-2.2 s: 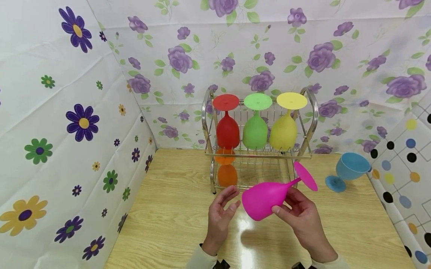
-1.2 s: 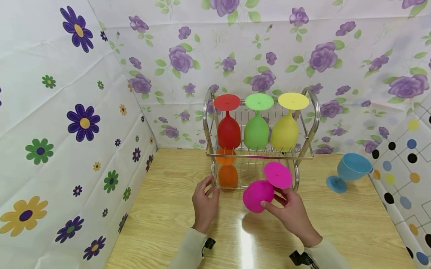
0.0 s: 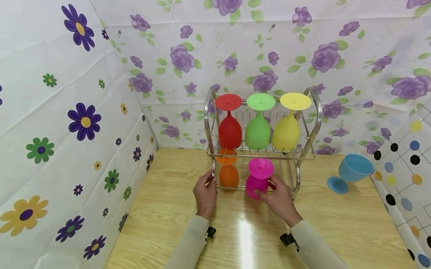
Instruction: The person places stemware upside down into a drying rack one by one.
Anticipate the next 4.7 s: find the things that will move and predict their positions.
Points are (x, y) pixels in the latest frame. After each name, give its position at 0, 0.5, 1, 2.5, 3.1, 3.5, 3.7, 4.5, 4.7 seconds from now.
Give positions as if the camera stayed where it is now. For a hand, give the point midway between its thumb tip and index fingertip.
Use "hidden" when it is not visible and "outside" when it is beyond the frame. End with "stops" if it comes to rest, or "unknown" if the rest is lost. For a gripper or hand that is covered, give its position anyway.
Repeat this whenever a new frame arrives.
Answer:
pink plastic goblet: (258, 182) (256, 176) (254, 172) stops
right hand: (254, 181) (253, 175) (250, 170) (258, 173) (296, 178) (325, 179) (339, 178) (355, 172) (353, 170)

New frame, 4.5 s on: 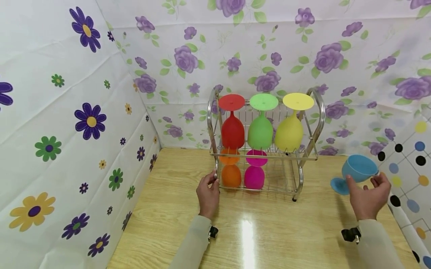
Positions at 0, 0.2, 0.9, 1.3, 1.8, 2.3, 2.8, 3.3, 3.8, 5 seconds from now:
blue plastic goblet: (355, 173) (355, 172) (354, 172) (352, 171) (354, 174) (344, 177) (323, 189) (306, 197) (288, 210) (279, 218)
left hand: (215, 174) (215, 173) (215, 174) (215, 174) (215, 174) (214, 178) (223, 184) (237, 193) (254, 205) (259, 210)
right hand: (358, 173) (357, 171) (353, 168) (352, 168) (354, 171) (344, 173) (322, 183) (300, 194) (280, 208) (264, 218)

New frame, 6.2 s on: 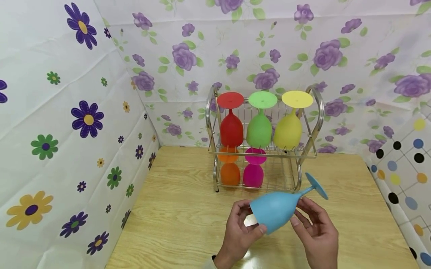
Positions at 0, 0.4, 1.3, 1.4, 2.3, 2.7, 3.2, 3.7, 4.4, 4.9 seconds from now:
blue plastic goblet: (284, 207) (288, 213) (283, 207) (283, 206) (286, 192) (286, 188) (283, 185) (282, 183) (281, 175) (282, 173)
left hand: (255, 209) (257, 209) (250, 205) (247, 204) (217, 180) (213, 176) (213, 172) stops
right hand: (292, 206) (286, 208) (280, 204) (281, 203) (283, 189) (282, 186) (278, 183) (277, 182) (277, 173) (278, 171)

